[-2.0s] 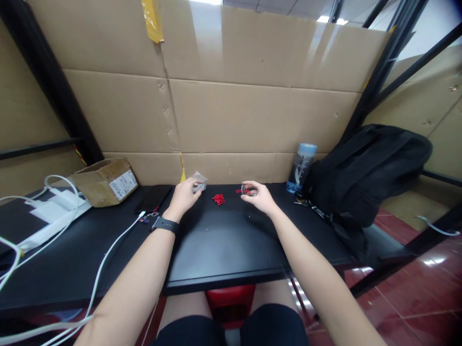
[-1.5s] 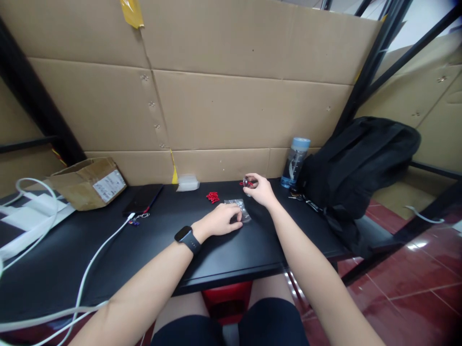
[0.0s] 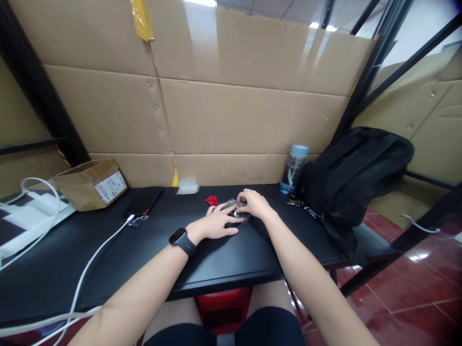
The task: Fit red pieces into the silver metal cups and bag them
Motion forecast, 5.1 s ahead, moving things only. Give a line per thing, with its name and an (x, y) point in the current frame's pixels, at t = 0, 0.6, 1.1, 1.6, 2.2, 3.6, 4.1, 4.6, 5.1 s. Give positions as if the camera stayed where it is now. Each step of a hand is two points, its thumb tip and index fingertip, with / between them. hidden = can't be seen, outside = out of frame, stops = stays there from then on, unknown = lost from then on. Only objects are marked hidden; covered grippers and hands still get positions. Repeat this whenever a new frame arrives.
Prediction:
silver metal cup pair with red pieces: (238, 209) (235, 207) (232, 204) (231, 209) (231, 209) (230, 207) (225, 191) (205, 188) (210, 188)
small clear plastic bag: (235, 210) (237, 212) (231, 203) (231, 209) (230, 208) (229, 207) (223, 191) (202, 187) (210, 187)
left hand: (238, 233)/(245, 222) (218, 215)/(227, 211) (223, 208)/(223, 212) (231, 212)/(229, 206) (225, 207)/(227, 198) (207, 195)/(209, 192) (177, 183)/(179, 178) (196, 192)/(201, 189) (214, 199)/(216, 198)
right hand: (238, 212)/(239, 203) (243, 206)/(239, 203) (242, 207)/(243, 209) (236, 213)/(231, 206) (238, 211)/(236, 202) (234, 211)/(229, 208) (234, 197)/(223, 195) unknown

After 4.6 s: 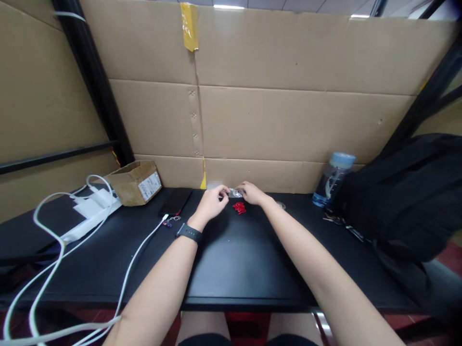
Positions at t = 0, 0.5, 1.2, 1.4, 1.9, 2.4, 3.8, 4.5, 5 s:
silver metal cup: hidden (277, 205) (277, 204) (277, 205) (277, 204) (257, 198) (254, 202) (254, 215) (257, 214)
small red piece: hidden hidden hidden (235, 199) (234, 200) (244, 197) (251, 203) (251, 213) (253, 217)
left hand: (226, 197)/(230, 194) (242, 205)/(244, 204) (243, 205)/(242, 207) (238, 199)/(237, 201) (236, 200)/(237, 199) (245, 198)/(245, 199) (249, 199)/(252, 204) (248, 218)/(254, 213) (251, 219)/(251, 218)

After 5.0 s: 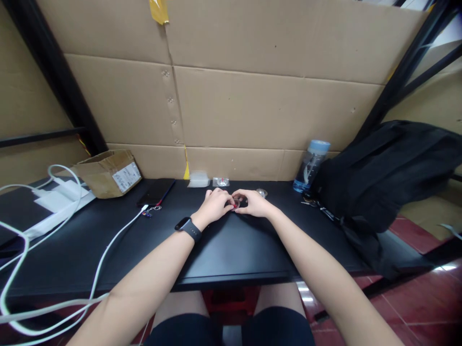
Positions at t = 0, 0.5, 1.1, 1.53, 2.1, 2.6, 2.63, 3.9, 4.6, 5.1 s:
silver metal cup: (239, 202) (238, 194) (237, 192) (235, 191) (238, 202) (243, 211) stops
small red piece: (235, 205) (235, 197) (234, 192) (233, 191) (239, 196) (243, 207) stops
silver metal cup: hidden hidden hidden hidden hidden hidden hidden (252, 186) (236, 188) (234, 188)
left hand: (233, 207)/(233, 206) (234, 198)/(235, 198) (233, 195)/(234, 195) (231, 193)/(232, 192) (236, 197)/(236, 195) (220, 199)/(222, 198) (220, 200)/(222, 199) (226, 192)/(226, 193) (227, 190)/(232, 188) (231, 191)/(231, 188)
right hand: (237, 211)/(231, 199) (236, 205)/(234, 188) (235, 202)/(237, 188) (235, 195)/(237, 193) (237, 195)/(238, 199) (244, 198)/(243, 198) (246, 196)/(245, 196) (251, 191)/(254, 182) (235, 196)/(238, 182) (233, 198)/(235, 184)

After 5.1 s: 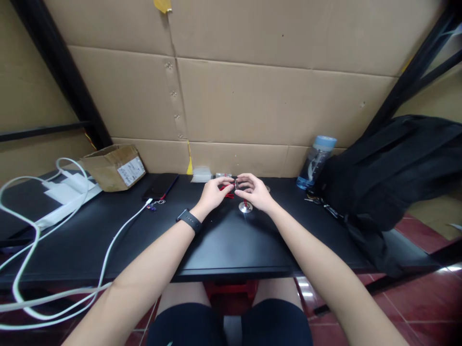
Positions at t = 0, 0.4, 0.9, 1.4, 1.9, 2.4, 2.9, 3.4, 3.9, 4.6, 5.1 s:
silver metal cup: (245, 207) (245, 207) (245, 207) (245, 207) (244, 208) (238, 189) (237, 191) (243, 188) (249, 181) (253, 188) (262, 207)
small red piece: (245, 203) (245, 203) (245, 203) (245, 203) (247, 203) (241, 188) (242, 190) (247, 187) (253, 181) (258, 187) (264, 204)
silver metal cup: (237, 184) (237, 186) (240, 190) (239, 193) (234, 189) (235, 189) (236, 191) (241, 189) (247, 181) (251, 189) (260, 209)
small red piece: (233, 185) (234, 188) (238, 189) (238, 191) (229, 190) (231, 188) (233, 191) (237, 192) (243, 183) (250, 193) hidden
small clear plastic bag: hidden hidden hidden hidden hidden hidden hidden hidden (204, 159) (240, 199) (248, 199)
left hand: (233, 186)/(234, 183) (235, 188)/(236, 189) (236, 188)/(236, 188) (239, 192)/(240, 190) (230, 188)/(230, 190) (233, 188)/(234, 189) (235, 193)/(237, 192) (209, 190)/(206, 184) (207, 172)/(210, 160) (243, 211)/(254, 215) (252, 215)/(252, 210)
right hand: (235, 193)/(238, 179) (235, 195)/(237, 180) (239, 185)/(239, 192) (240, 190)/(241, 195) (244, 208)/(243, 206) (237, 188)/(240, 189) (237, 197)/(236, 186) (240, 195)/(240, 184) (246, 186)/(248, 176) (252, 197)/(249, 185) (264, 220)/(264, 209)

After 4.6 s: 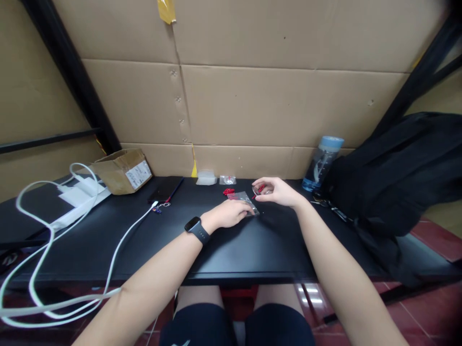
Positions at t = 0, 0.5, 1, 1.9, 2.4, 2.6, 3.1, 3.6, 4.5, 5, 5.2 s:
silver metal cup: (258, 190) (267, 209) (262, 204) (252, 199) (251, 205) (250, 202) (251, 200) (248, 196) (241, 181) stops
small red piece: (262, 189) (269, 207) (265, 202) hidden hidden hidden hidden hidden hidden hidden hidden
silver metal cup: (256, 191) (265, 212) (260, 206) (250, 201) (250, 206) (248, 202) (249, 200) (247, 196) (240, 181) stops
small clear plastic bag: (244, 202) (252, 202) (253, 205) (253, 206) (254, 209) (249, 204) (250, 199) (248, 196) (241, 181) stops
left hand: (248, 214)/(258, 218) (257, 218)/(257, 213) (258, 218)/(259, 202) (253, 221)/(255, 194) (249, 228)/(255, 206) (247, 217)/(253, 199) (243, 203)/(244, 192) (244, 202)/(247, 191) (221, 192)/(224, 189) (231, 202)/(230, 203) (231, 202)/(230, 203)
right hand: (257, 200)/(254, 188) (269, 224)/(269, 213) (264, 215)/(263, 208) (250, 202)/(251, 194) (266, 206)/(253, 205) (263, 210)/(255, 206) (254, 199)/(253, 190) (254, 201)/(248, 194) (251, 190)/(245, 182) (266, 195)/(265, 189) (265, 194)/(264, 189)

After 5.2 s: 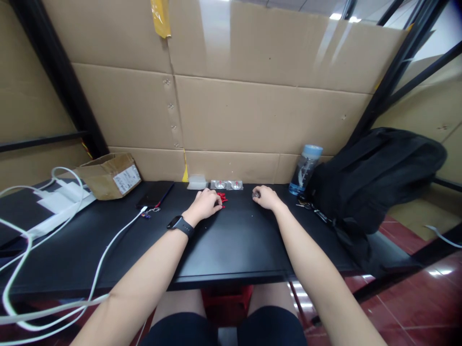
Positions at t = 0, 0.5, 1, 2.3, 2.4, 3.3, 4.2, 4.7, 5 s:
silver metal cup: (256, 194) (257, 195) (256, 192) (232, 192) (232, 192) (236, 211) (238, 220) stops
small red piece: hidden (230, 200) (230, 196) (228, 192) (230, 193) (237, 207) (238, 217) stops
silver metal cup: hidden hidden hidden hidden hidden hidden (257, 195) (255, 189) (237, 187)
small red piece: hidden hidden hidden hidden hidden hidden hidden (231, 199) (230, 190)
left hand: (221, 205)/(220, 207) (228, 200)/(227, 200) (228, 195)/(227, 199) (228, 194)/(229, 194) (228, 193)/(229, 194) (224, 204)/(228, 202) (227, 202)/(226, 206) (231, 201)/(231, 201) (229, 192)/(229, 194)
right hand: (254, 198)/(253, 193) (255, 197)/(256, 189) (255, 194)/(257, 188) (231, 197)/(234, 191) (232, 193)/(233, 192) (238, 205)/(237, 207) (256, 198)/(255, 192) (254, 193)/(255, 186) (236, 195)/(237, 184)

